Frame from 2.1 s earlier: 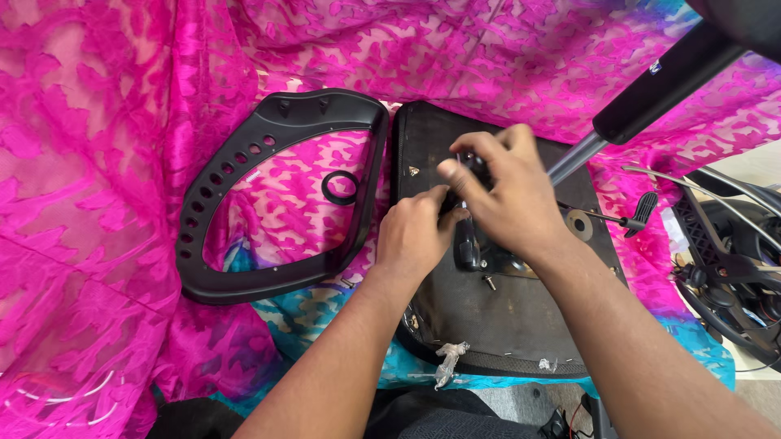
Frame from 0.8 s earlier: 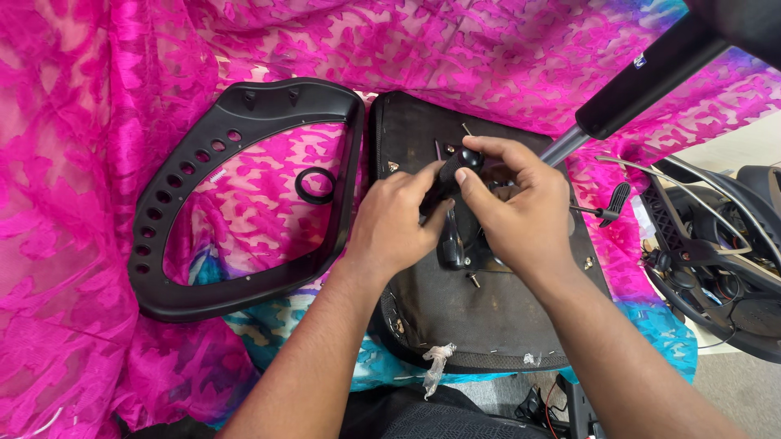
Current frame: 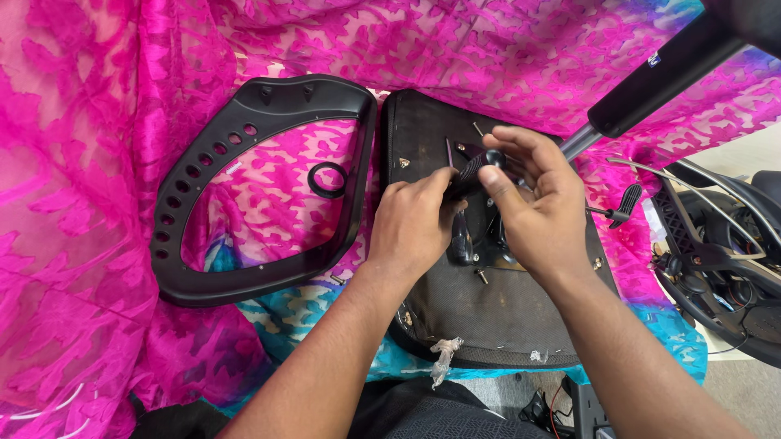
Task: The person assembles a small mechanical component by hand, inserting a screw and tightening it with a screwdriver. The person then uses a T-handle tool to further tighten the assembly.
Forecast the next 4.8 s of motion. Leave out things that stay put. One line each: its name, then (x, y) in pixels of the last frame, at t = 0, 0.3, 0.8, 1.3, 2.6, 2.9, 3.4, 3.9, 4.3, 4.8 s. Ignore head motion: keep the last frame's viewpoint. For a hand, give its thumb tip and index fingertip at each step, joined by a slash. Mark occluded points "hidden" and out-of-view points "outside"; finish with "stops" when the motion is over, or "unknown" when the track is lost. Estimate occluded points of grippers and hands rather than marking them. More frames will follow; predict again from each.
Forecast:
left hand: (462, 204)/(455, 176) (468, 203)/(461, 172) (471, 204)/(462, 176) (469, 197)/(454, 169) (467, 202)/(456, 168) (465, 201)/(453, 160) (463, 200)/(459, 169) (432, 176)/(456, 142) (449, 197)/(463, 164) (460, 195)/(458, 161)
right hand: (485, 172)/(497, 135) (488, 171)/(489, 141) (567, 136)/(620, 125) (596, 96)/(624, 88) (501, 156)/(498, 150) (474, 173)/(479, 136) (482, 162)/(493, 137) (488, 156)/(491, 128) (484, 159)/(490, 136) (490, 165)/(489, 134)

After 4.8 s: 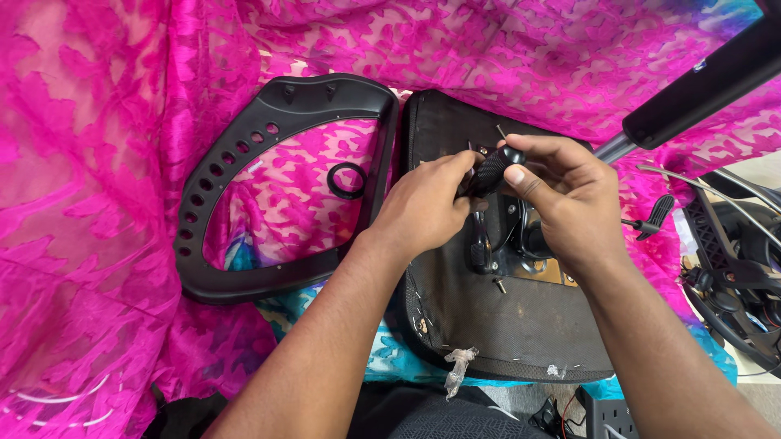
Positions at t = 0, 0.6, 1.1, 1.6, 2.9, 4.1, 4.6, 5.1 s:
right hand: (512, 171)/(512, 139) (506, 163)/(506, 128) (512, 164)/(512, 129) (511, 166)/(517, 136) (495, 173)/(509, 154) (498, 176)/(513, 153) (500, 174)/(511, 154) (498, 181)/(509, 154)

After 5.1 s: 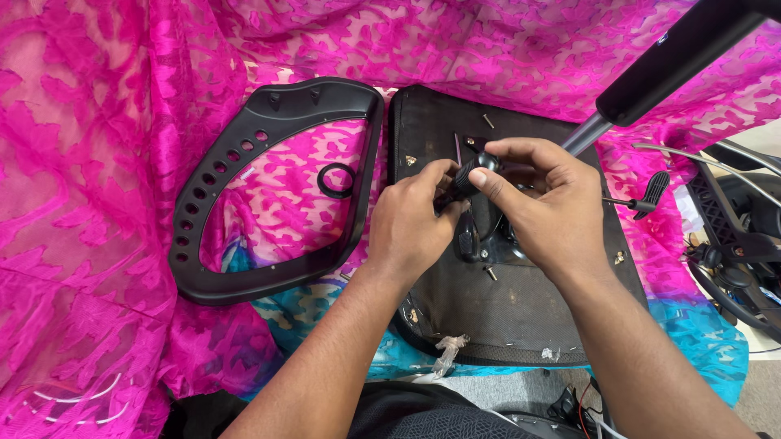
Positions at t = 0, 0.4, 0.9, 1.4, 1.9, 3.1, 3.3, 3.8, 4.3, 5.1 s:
left hand: (464, 203)/(455, 167) (466, 206)/(459, 163) (468, 205)/(464, 162) (472, 207)/(461, 150) (472, 205)/(477, 159) (477, 200)/(465, 161) (477, 210)/(465, 159) (472, 208)/(465, 160) (482, 213)/(466, 164) (475, 206)/(470, 166)
right hand: (478, 176)/(489, 148) (474, 181)/(477, 155) (477, 181)/(489, 156) (480, 185)/(490, 158) (493, 187)/(501, 157) (483, 178)/(490, 150) (481, 179)/(485, 154) (481, 175)/(491, 151) (481, 172)/(495, 151) (491, 178)/(521, 144)

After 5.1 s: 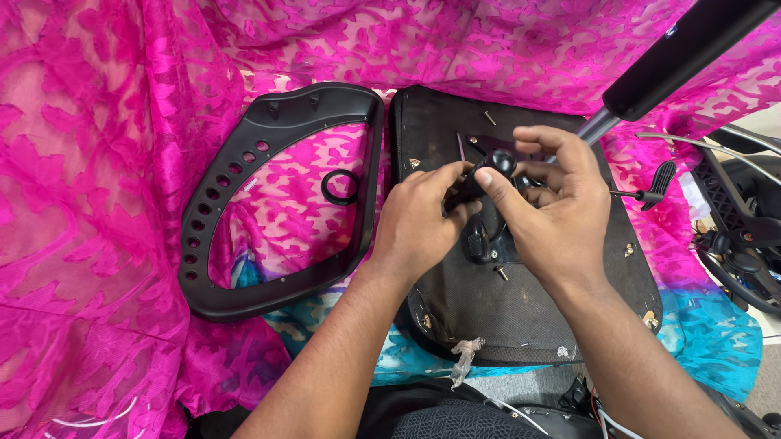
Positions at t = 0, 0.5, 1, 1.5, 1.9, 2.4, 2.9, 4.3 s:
right hand: (489, 178)/(517, 143) (484, 173)/(502, 145) (485, 177)/(506, 154) (494, 175)/(514, 142) (495, 177)/(500, 150) (491, 175)/(501, 148) (490, 175)/(499, 148) (486, 175)/(492, 144)

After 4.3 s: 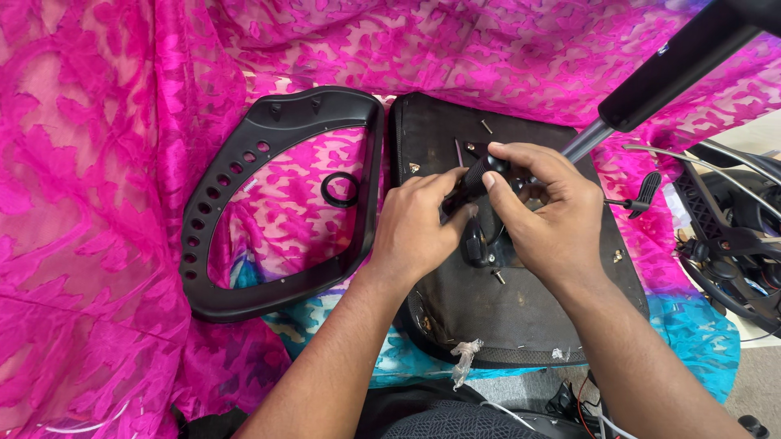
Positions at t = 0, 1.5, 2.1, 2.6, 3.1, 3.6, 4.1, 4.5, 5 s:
black-handled screwdriver: (473, 180) (478, 187) (479, 186) (481, 184) (481, 179) (480, 174) (485, 171) (478, 171) (482, 164)
right hand: (489, 179)/(495, 149) (497, 178)/(510, 153) (502, 174)/(511, 154) (504, 174)/(515, 151) (497, 176)/(505, 147) (505, 174)/(501, 148) (502, 165)/(507, 139) (497, 165)/(502, 141) (493, 165)/(508, 138)

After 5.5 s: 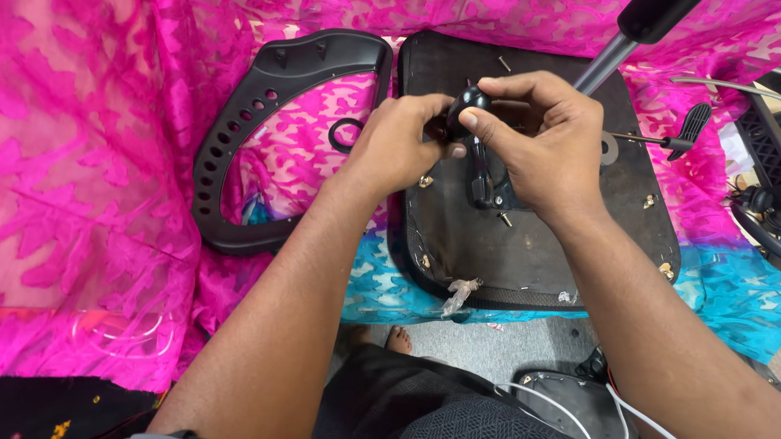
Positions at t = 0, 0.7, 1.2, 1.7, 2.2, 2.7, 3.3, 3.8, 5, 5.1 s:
black-handled screwdriver: (463, 115) (469, 136) (473, 127) (475, 129) (472, 137) (468, 133) (471, 133) (476, 137) (468, 140) (467, 144)
left hand: (460, 151)/(459, 116) (458, 170)/(467, 134) (448, 155)/(462, 131) (464, 165)/(466, 139) (462, 172)/(467, 141) (466, 170)/(466, 131) (468, 174)/(464, 133) (469, 171)/(473, 117) (478, 176)/(467, 128) (485, 177)/(470, 132)
right hand: (467, 116)/(481, 87) (480, 133)/(499, 105) (489, 131)/(508, 104) (490, 127)/(508, 98) (479, 132)/(503, 108) (475, 132)/(496, 95) (473, 131)/(494, 94) (490, 126)/(517, 107) (473, 128)/(492, 97) (475, 127)/(495, 98)

